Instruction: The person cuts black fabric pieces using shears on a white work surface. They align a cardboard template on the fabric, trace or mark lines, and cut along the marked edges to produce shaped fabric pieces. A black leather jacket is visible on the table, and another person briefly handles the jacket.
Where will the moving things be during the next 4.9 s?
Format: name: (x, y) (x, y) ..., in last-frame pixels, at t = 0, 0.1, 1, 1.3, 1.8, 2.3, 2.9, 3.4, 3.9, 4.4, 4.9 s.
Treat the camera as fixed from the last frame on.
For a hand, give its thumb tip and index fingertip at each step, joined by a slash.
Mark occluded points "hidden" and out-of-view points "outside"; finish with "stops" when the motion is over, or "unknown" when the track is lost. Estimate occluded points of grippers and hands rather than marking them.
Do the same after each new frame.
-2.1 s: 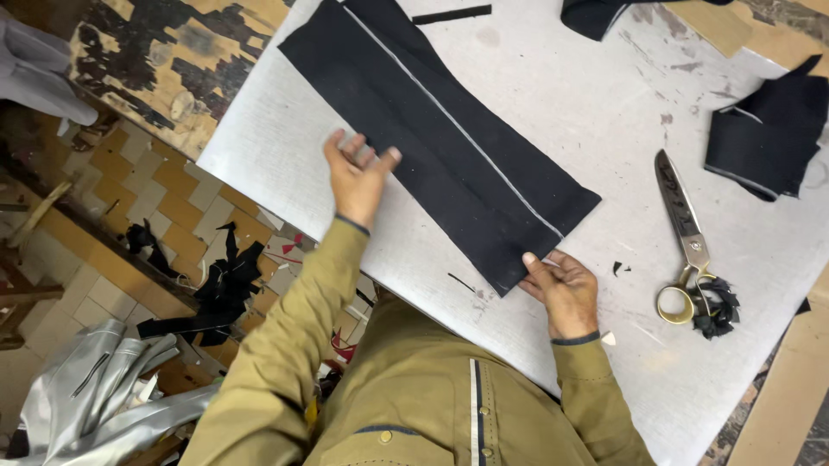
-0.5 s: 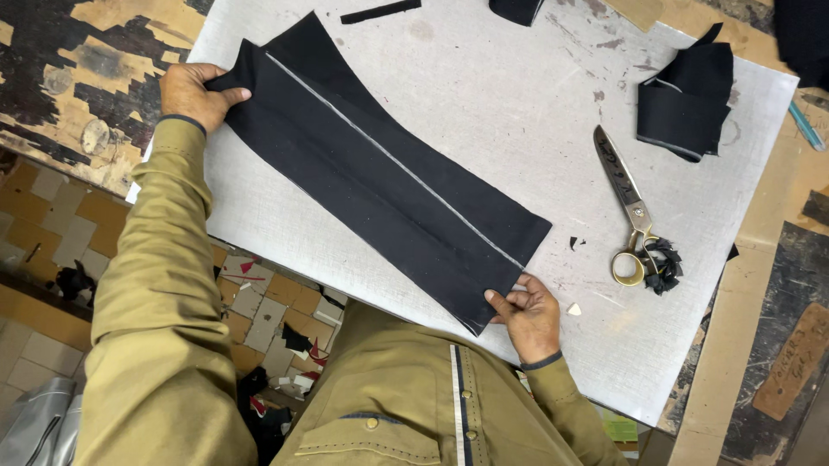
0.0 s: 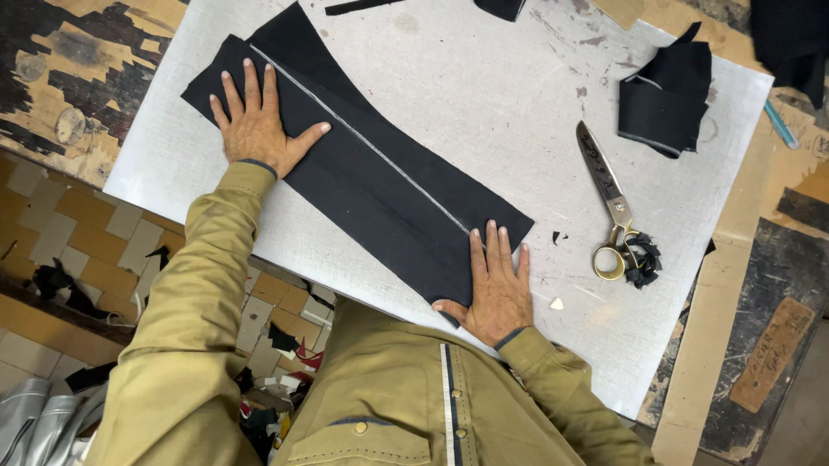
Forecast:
large brass-handled shears: (619, 210) (619, 210) (624, 219) (605, 293) (567, 311) (551, 302) (551, 301) (522, 275) (521, 279) (496, 253) (491, 251)
left hand: (341, 124)/(271, 53) (337, 124)/(269, 55) (480, 308)/(484, 275) (478, 306)/(486, 274) (475, 301)/(491, 274) (476, 303)/(493, 275) (473, 300)/(491, 274) (476, 304)/(493, 279) (403, 203)/(333, 139) stops
right hand: (431, 305)/(477, 230) (440, 302)/(488, 229) (624, 264)/(626, 258) (627, 344)/(630, 338) (594, 362)/(603, 360) (563, 341)/(580, 345) (559, 338)/(570, 346) (529, 309)/(549, 317) (526, 313)/(544, 320) (498, 287)/(515, 296) (495, 283)/(512, 293)

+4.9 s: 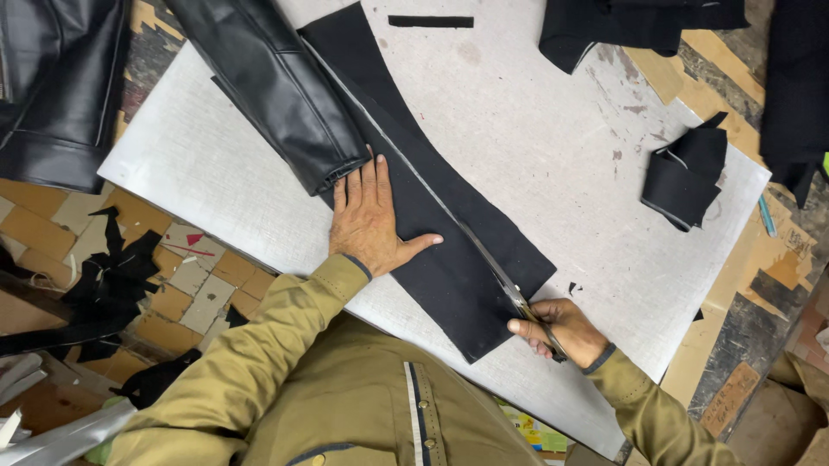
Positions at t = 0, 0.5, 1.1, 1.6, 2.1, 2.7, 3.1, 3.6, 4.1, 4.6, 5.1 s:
large brass-handled shears: (513, 294) (500, 277) (506, 275) (509, 273) (510, 274) (506, 279) (489, 257) (488, 258) (465, 224) (456, 218) (445, 203)
black leather jacket: (84, 71) (84, 71) (84, 71) (8, 0) outside (43, 82) stops
left hand: (438, 240)/(377, 160) (434, 228)/(367, 154) (334, 196)/(315, 180) (315, 152)/(307, 116) (111, 222)/(129, 193) (386, 201)/(325, 112) (391, 211)/(327, 118) (391, 213)/(328, 119) (391, 212)/(328, 118) (390, 214)/(328, 119) (358, 158)/(289, 63)
right hand: (510, 324)/(523, 334) (497, 312)/(514, 318) (502, 302)/(517, 313) (508, 302)/(515, 308) (508, 303)/(516, 310) (500, 306)/(517, 317) (487, 292)/(506, 300) (485, 292)/(500, 295) (464, 258)/(482, 265) (452, 248)/(471, 259) (442, 242)/(461, 245)

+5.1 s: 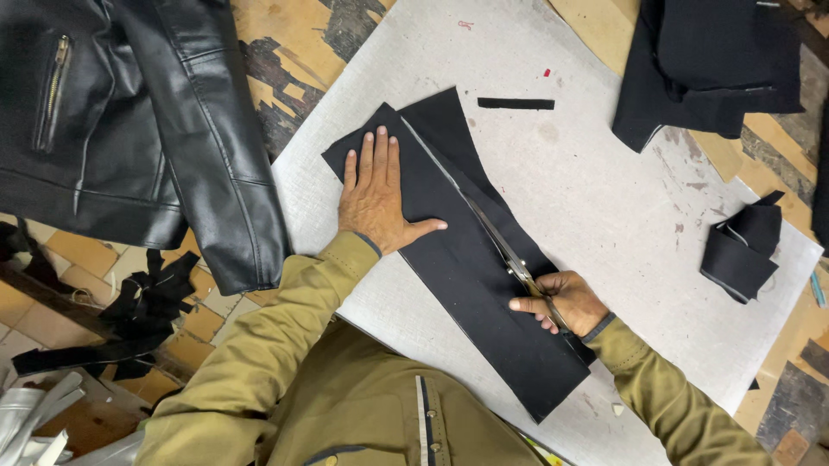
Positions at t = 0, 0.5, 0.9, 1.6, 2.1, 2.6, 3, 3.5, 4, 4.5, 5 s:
large brass-handled shears: (517, 268) (502, 248) (502, 250) (481, 226) (465, 204) (455, 186) (638, 216) (627, 246) (627, 246) (627, 246) (636, 246)
long black fabric panel: (453, 259) (453, 259) (453, 259) (453, 259) (453, 259) (453, 259) (453, 259) (455, 262) (463, 259) (536, 320) (542, 321)
long curved black fabric strip: hidden hidden hidden hidden hidden hidden (499, 224) (502, 227) (617, 225) stops
right hand: (514, 305)/(530, 308) (495, 274)/(514, 282) (493, 273)/(508, 279) (467, 248)/(488, 256) (450, 229)/(478, 237) (444, 215)/(471, 224) (627, 249)/(651, 249) (614, 327)/(647, 319) (541, 366)/(573, 349) (697, 331)/(702, 317) (661, 288)/(676, 270)

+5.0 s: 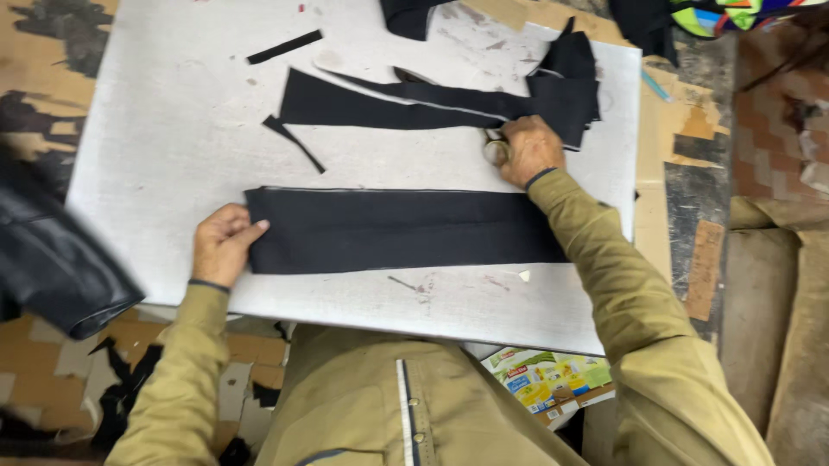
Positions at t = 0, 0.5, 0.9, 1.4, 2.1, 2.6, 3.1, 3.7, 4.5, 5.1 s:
large brass-handled shears: (490, 129) (511, 198) (536, 197) (438, 337) (313, 313) (309, 318) (301, 283) (296, 263) (606, 201) (612, 190)
long black fabric panel: (408, 229) (416, 228) (416, 231) (420, 229) (420, 231) (422, 230) (426, 230) (417, 231) (414, 233) (409, 230)
long curved black fabric strip: (421, 109) (417, 152) (438, 164) (438, 164) (438, 164) (438, 164) (438, 164) (438, 164) (438, 164) (417, 164)
small rectangular black fabric offcut: hidden hidden hidden hidden hidden hidden hidden (245, 221) (262, 217) (262, 217)
left hand: (272, 217)/(260, 221) (270, 235)/(268, 221) (276, 244)/(276, 222) (275, 248)/(278, 224) (274, 257)/(278, 229) (276, 257)/(278, 229) (273, 259)/(275, 231) (269, 255)/(269, 225) (320, 230)/(304, 183) (314, 230)/(283, 203)
right hand: (493, 147)/(497, 124) (483, 217)/(491, 219) (548, 229)/(569, 230) (419, 381)/(424, 385) (281, 342)/(284, 367) (276, 346)/(280, 373) (265, 305)/(274, 331) (266, 286)/(276, 308) (583, 228)/(604, 242) (502, 211)/(506, 183)

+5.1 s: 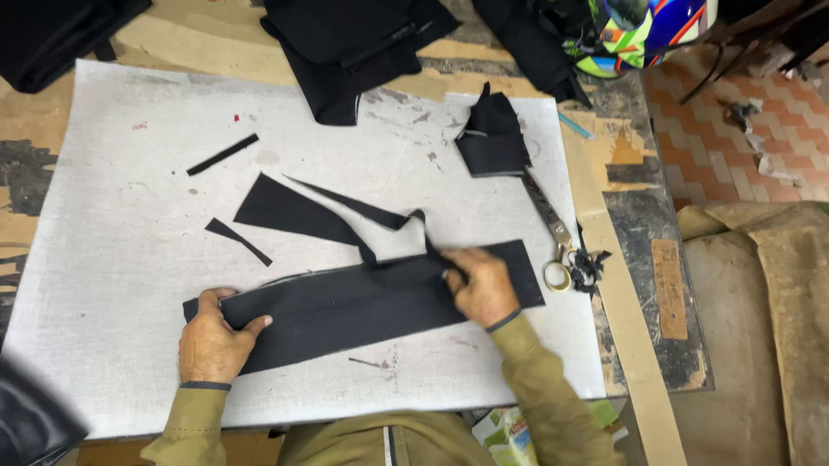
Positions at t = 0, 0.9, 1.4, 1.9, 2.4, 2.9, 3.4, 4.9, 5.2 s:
long black fabric panel: (369, 304) (392, 300) (358, 43) hidden hidden hidden hidden hidden hidden
long curved black fabric strip: (363, 239) (455, 211) (455, 211) (433, 211) (396, 272) (399, 272) (397, 273) (116, 172) (116, 172)
flared black fabric piece with chalked tail: (492, 136) (492, 136) (492, 136) (492, 136) (492, 136) (492, 136) (492, 136) (483, 127) (329, 248)
left hand: (269, 324)/(235, 302) (343, 301)/(329, 287) (348, 114)/(318, 78) (350, 189)/(342, 184) (211, 266)/(201, 266) (209, 279)/(192, 256) (221, 289)/(199, 264) (178, 221)/(161, 215) (291, 247)/(320, 247)
right hand: (451, 271)/(448, 244) (475, 313)/(499, 296) (469, 312)/(496, 295) (527, 189)/(530, 178) (592, 233)/(612, 234) (572, 279)/(592, 258) (576, 294)/(594, 266) (460, 150)/(467, 141) (322, 316)/(315, 292)

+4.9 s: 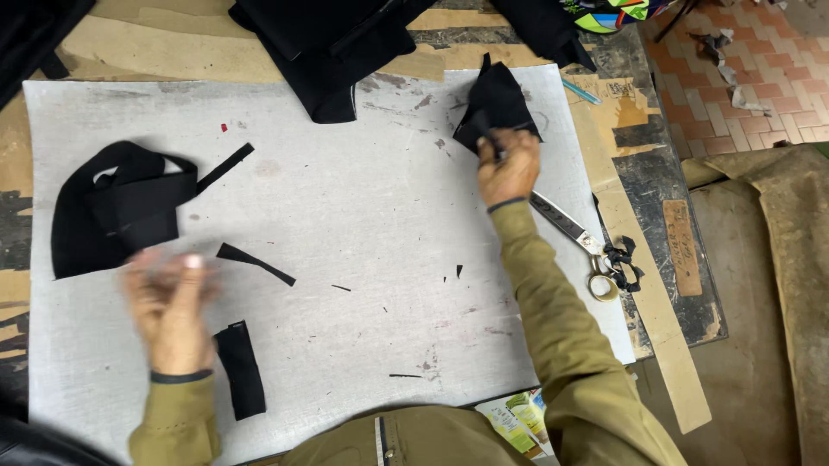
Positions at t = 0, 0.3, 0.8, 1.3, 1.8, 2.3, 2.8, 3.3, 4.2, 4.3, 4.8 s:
large brass-handled shears: (589, 243) (589, 243) (589, 243) (589, 243) (589, 243) (571, 250) (581, 251) (457, 378) (288, 363) (294, 365) hidden
flared black fabric piece with chalked tail: (496, 110) (356, 262) (362, 293) (408, 283) (324, 285) (351, 287) (294, 319) stops
left hand: (191, 260)/(169, 254) (315, 266)/(340, 257) (360, 306)/(360, 292) (313, 256)/(274, 221) (238, 318)/(170, 295) (313, 318)/(303, 289) (84, 417)/(86, 373) (272, 321)/(275, 313) (276, 329)/(270, 323) (278, 330)/(271, 325) (275, 333)/(273, 317)
right hand: (476, 139)/(484, 129) (366, 337)/(356, 315) (399, 280)/(399, 264) (453, 269)/(450, 261) (456, 250)/(450, 238) (571, 261)/(570, 243) (603, 282)/(616, 268) (500, 416)/(506, 415) (346, 362)/(357, 384) (346, 368)/(357, 384) (475, 266)/(493, 261)

